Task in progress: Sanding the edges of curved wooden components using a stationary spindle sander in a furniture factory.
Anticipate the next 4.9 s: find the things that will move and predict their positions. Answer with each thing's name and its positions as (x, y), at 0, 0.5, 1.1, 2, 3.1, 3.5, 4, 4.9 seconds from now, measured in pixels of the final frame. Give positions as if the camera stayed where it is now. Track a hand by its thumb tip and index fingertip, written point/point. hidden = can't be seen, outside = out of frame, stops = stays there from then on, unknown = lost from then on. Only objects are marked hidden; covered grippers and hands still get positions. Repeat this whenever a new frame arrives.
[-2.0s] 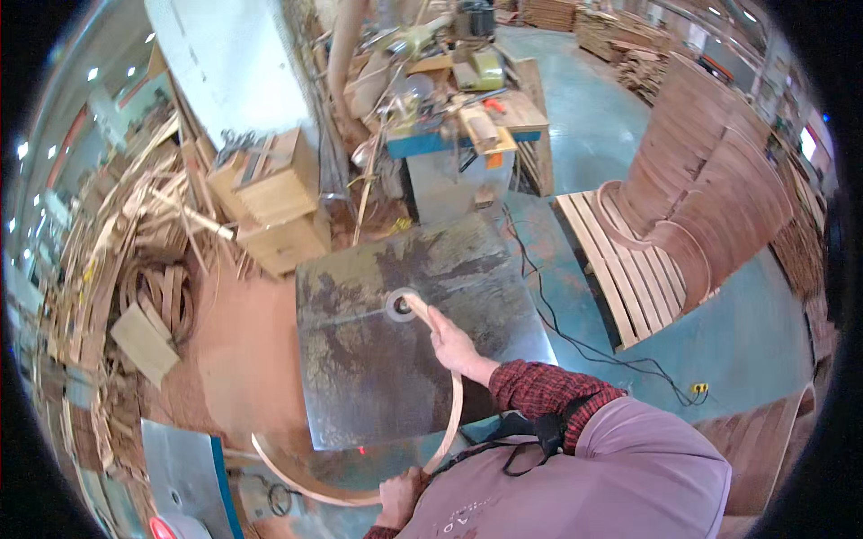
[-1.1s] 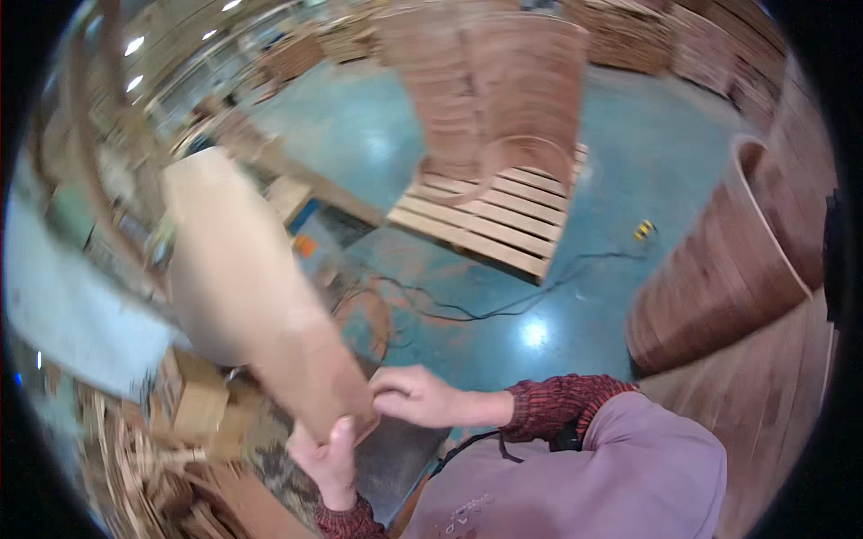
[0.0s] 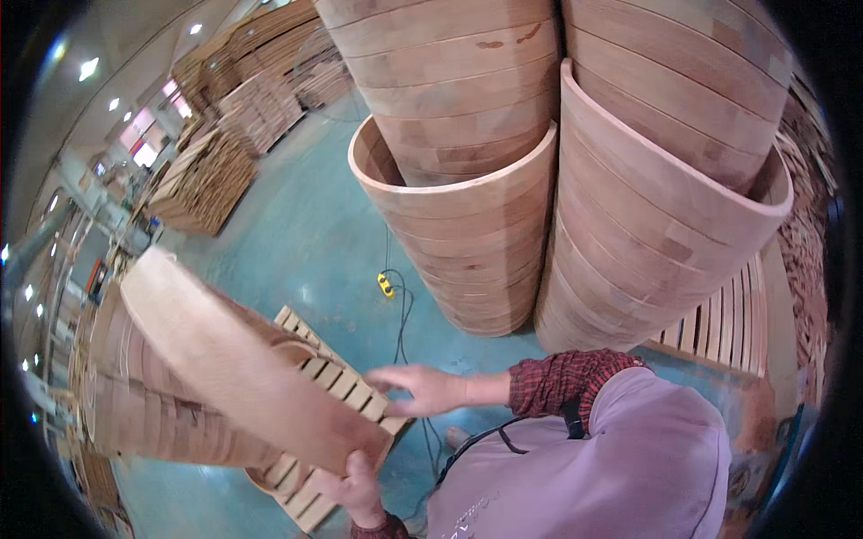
curved wooden half-ring: (297, 411) (321, 367) (370, 190) (376, 168) (339, 153) stops
left hand: (353, 453)/(328, 442) (350, 383)/(341, 368) (368, 224)/(360, 209) (337, 137)/(344, 130) (344, 146)/(358, 140) (345, 151)/(356, 141) (394, 278)/(389, 278) (405, 429)/(413, 438)
right hand: (387, 412)/(366, 382) (421, 231)/(479, 177) (525, 142)/(544, 128) (530, 133)/(550, 142) (532, 151)/(538, 162) (538, 134)/(552, 162) (511, 341)/(516, 344) (452, 311)/(456, 316)

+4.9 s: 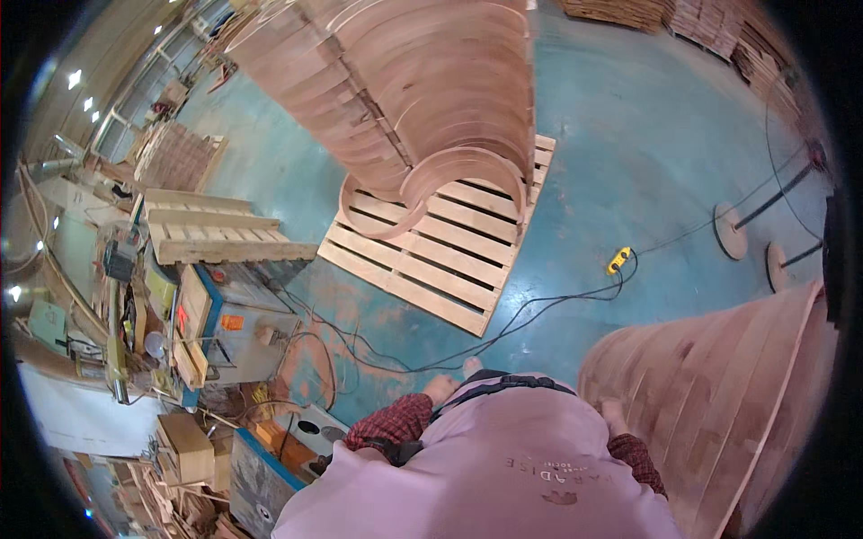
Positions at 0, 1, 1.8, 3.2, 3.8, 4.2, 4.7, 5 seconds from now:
curved wooden half-ring: (472, 159) (472, 159) (462, 147) (363, 505) (281, 482) (321, 511) (336, 507) (332, 514)
left hand: (460, 384)/(453, 387) (469, 404)/(466, 413) (498, 398)/(499, 409) outside outside outside outside outside/(295, 536)
right hand: (598, 400)/(593, 405) (527, 251)/(537, 252) (524, 211)/(527, 213) (274, 403)/(283, 404) (262, 471)/(258, 465) (292, 475)/(291, 468) (320, 464)/(324, 452) (316, 460)/(316, 443)

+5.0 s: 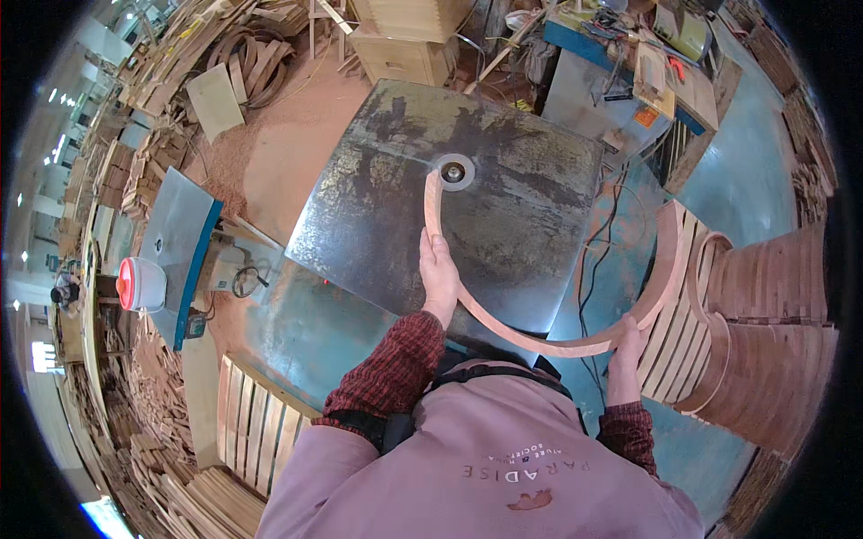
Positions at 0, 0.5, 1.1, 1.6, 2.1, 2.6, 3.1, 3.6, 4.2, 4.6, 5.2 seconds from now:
curved wooden half-ring: (560, 348) (554, 345) (549, 335) (548, 323) (547, 309) (546, 295) (546, 288) (554, 282) (556, 255) (539, 232) (516, 203)
left hand: (437, 237)/(426, 229) (444, 223)/(434, 214) (447, 214)/(435, 206) (449, 202)/(438, 193) (450, 185)/(442, 177) (450, 168)/(443, 162) (451, 160)/(444, 153) (450, 154)/(444, 147) (445, 134)/(441, 131) (432, 119)/(428, 119) (404, 107)/(402, 108)
right hand: (628, 317)/(638, 309) (627, 323)/(641, 313) (629, 321)/(642, 309) (628, 313)/(641, 302) (627, 304)/(635, 295) (626, 293)/(635, 285) (627, 287)/(640, 282) (624, 275)/(643, 275) (622, 246)/(637, 244) (610, 223)/(626, 221) (588, 189)/(607, 187)

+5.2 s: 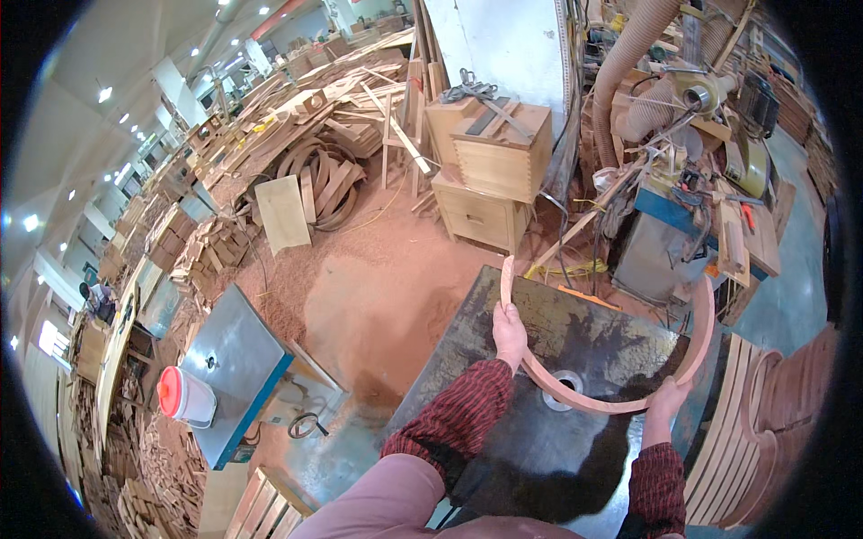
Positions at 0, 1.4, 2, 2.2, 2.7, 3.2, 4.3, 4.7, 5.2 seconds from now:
curved wooden half-ring: (610, 407) (515, 425) (504, 464) (495, 474) (509, 472) (505, 489) (468, 529) (460, 538) outside
left hand: (511, 305)/(506, 301) (388, 385)/(388, 379) (465, 458)/(446, 438) (537, 468)/(521, 447) (536, 468)/(520, 468) (520, 488)/(509, 490) (493, 528)/(484, 525) outside/(475, 535) outside
right hand: (672, 379)/(687, 372) (586, 358)/(604, 336) (569, 380)/(580, 357) (566, 386)/(578, 363) (563, 331)/(571, 303) (551, 310)/(547, 293) (574, 383)/(579, 355) (578, 403)/(587, 374) (579, 425)/(592, 396)

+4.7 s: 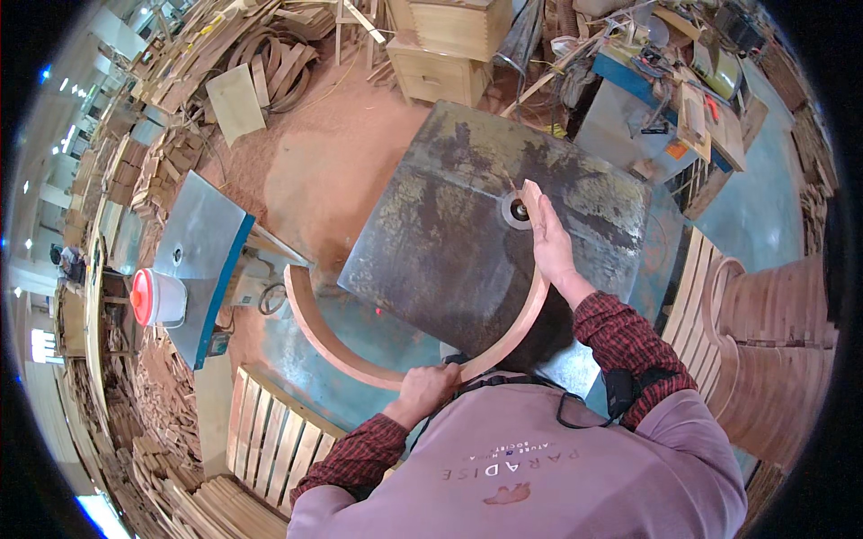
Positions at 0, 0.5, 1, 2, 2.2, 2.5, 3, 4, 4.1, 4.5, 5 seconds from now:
curved wooden half-ring: (434, 379) (436, 391) (466, 342) (539, 343) (539, 349) (559, 371) (582, 390) (609, 371) (611, 370) (617, 352) (615, 329)
left hand: (454, 381)/(450, 377) (447, 396)/(442, 393) (472, 355)/(455, 339) (409, 239)/(399, 233) (428, 247)/(423, 241) (465, 263)/(459, 250) (506, 266)/(498, 250) (521, 238)/(508, 221) (523, 236)/(510, 220) (525, 212)/(511, 197) (521, 184)/(512, 175)
right hand: (539, 226)/(545, 197) (542, 248)/(552, 218) (591, 262)/(550, 247) (465, 323)/(475, 320) (477, 337)/(490, 328) (637, 343)/(662, 334) (651, 372)/(663, 364) (655, 358)/(670, 355) (655, 356)/(670, 353) (659, 342)/(676, 341) (657, 316)/(671, 321)

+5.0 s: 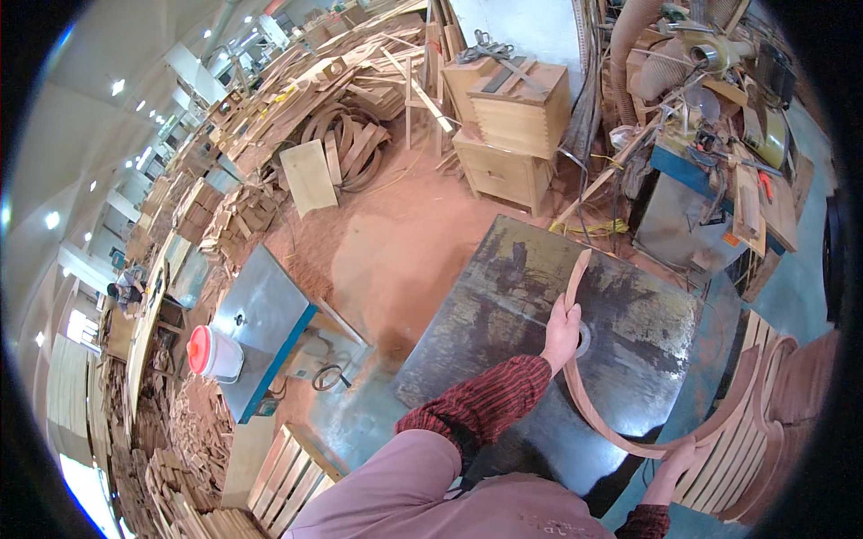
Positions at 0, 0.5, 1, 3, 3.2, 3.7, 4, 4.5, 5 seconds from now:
curved wooden half-ring: (647, 450) (636, 400) (600, 354) (504, 420) (508, 411) (490, 417) (471, 442) (469, 464) (455, 474)
left hand: (574, 306)/(566, 294) (565, 262)/(559, 257) (507, 245)/(506, 241) (521, 422)/(508, 420) (525, 413)/(513, 411) (499, 428)/(493, 419) (482, 454)/(477, 445) (487, 469)/(478, 466) (477, 477)/(470, 475)
right hand: (693, 434)/(708, 434) (697, 390)/(712, 386) (674, 326)/(690, 321) (584, 289)/(595, 271) (580, 249)/(583, 231) (586, 272)/(593, 251) (582, 306)/(591, 283) (585, 346)/(598, 322) (581, 364)/(597, 339)

